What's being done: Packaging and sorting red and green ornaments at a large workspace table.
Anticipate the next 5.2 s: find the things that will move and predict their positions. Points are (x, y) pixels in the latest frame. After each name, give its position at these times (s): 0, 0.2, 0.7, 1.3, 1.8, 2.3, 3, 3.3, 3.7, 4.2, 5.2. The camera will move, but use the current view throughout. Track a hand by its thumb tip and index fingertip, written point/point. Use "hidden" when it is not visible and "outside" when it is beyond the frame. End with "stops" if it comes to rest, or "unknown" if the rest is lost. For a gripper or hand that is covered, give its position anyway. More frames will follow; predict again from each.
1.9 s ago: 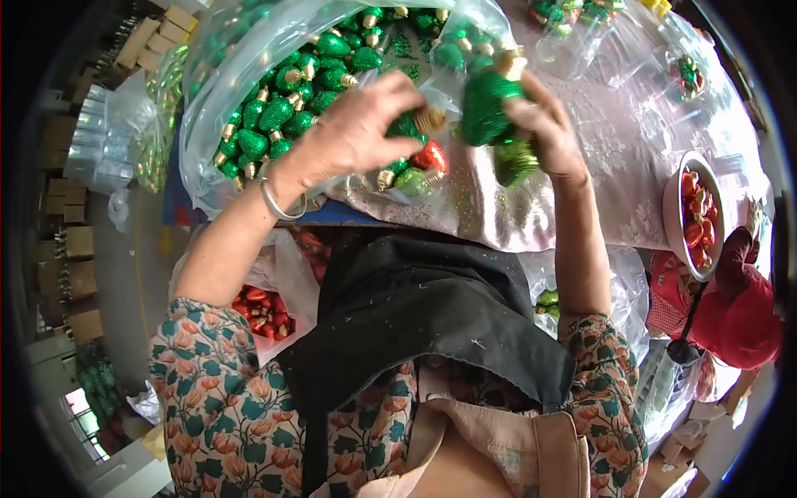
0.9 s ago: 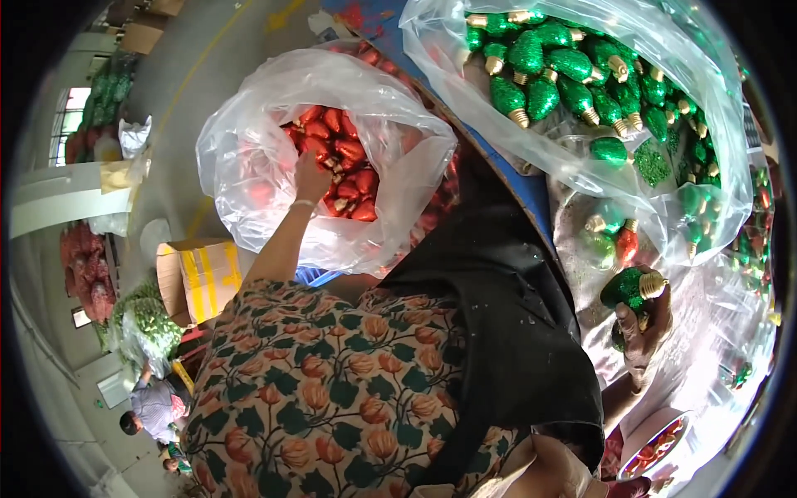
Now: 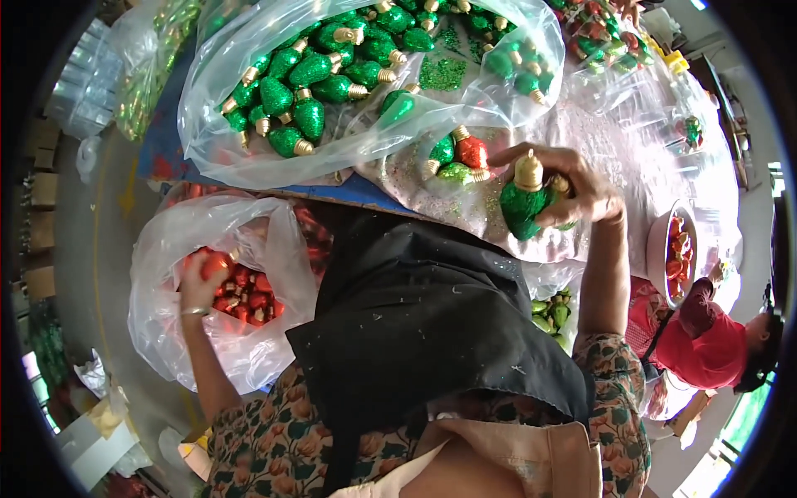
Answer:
green glitter bulb ornament: (524, 203) (519, 201) (544, 181) (521, 227) (509, 197) (497, 192) (501, 201) stops
lime glitter bulb ornament: (563, 209) (545, 223) (569, 205) (548, 215) (547, 225) (552, 195) hidden hidden hidden (507, 174) (487, 148)
red glitter bulb ornament: (214, 264) (337, 132) (506, 131) (475, 183) (472, 166) (468, 177) stops
clear plastic tub holding ornaments: (456, 157) (456, 157) (456, 157) (456, 157) (470, 194) (471, 193) (491, 207) (486, 219) (482, 207) (480, 185) (476, 184)
left hand: (222, 269)/(209, 250) (346, 167)/(332, 98) (493, 140)/(523, 113) (469, 165)/(490, 169) (429, 209)/(434, 197) (442, 235)/(444, 212) (466, 231)/(496, 209) (454, 234)/(473, 216) (454, 232)/(465, 217) (454, 216)/(455, 199) (212, 303)/(201, 294)
right hand: (530, 223)/(502, 166) (535, 224)/(506, 171) (567, 195)/(538, 151) (534, 243)/(507, 193) (528, 188)/(509, 142) (492, 157)/(508, 145) (488, 175)/(494, 162) (478, 149)/(480, 138) (484, 169)/(482, 162) (515, 194)/(504, 149) (495, 152)/(492, 128)

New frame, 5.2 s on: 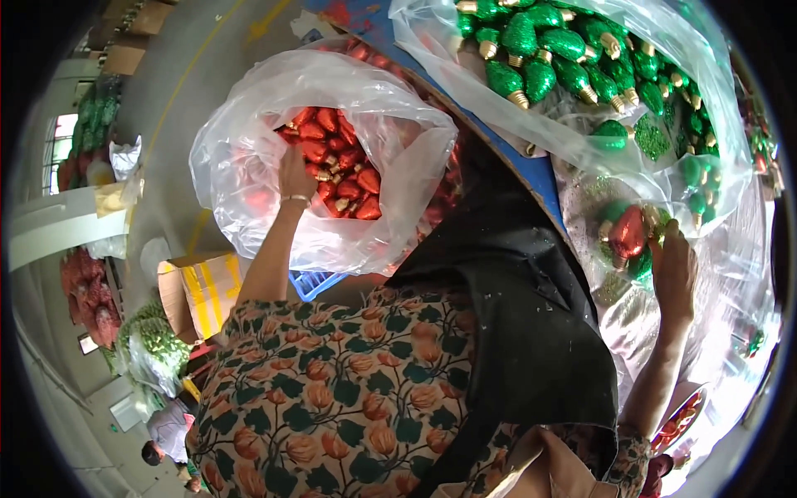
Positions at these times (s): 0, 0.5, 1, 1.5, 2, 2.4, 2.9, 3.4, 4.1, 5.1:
red glitter bulb ornament: hidden hidden (422, 98) hidden hidden hidden (676, 241) (693, 266) (675, 258) (677, 257)
green glitter bulb ornament: hidden hidden hidden hidden (685, 238) (693, 256) (701, 277) (724, 255) (677, 245) (686, 248)
lime glitter bulb ornament: hidden hidden hidden hidden (654, 331) (652, 329) (656, 336) (687, 288) hidden hidden
left hand: (304, 160)/(300, 145) (354, 130)/(350, 107) (435, 77)/(439, 67) (542, 85)/(526, 57) (675, 235)/(706, 226) (666, 248)/(677, 253) (687, 280)/(704, 272) (725, 270)/(722, 236) (671, 269)/(689, 236) (666, 246)/(683, 259)
right hand: (656, 242)/(667, 223) (645, 406)/(644, 406) (548, 360)/(556, 358) (609, 393)/(609, 388) (649, 320)/(661, 296) (648, 318)/(657, 307) (660, 322)/(666, 310) (665, 278)/(681, 283) (666, 269)/(677, 278) (669, 272)/(681, 280)

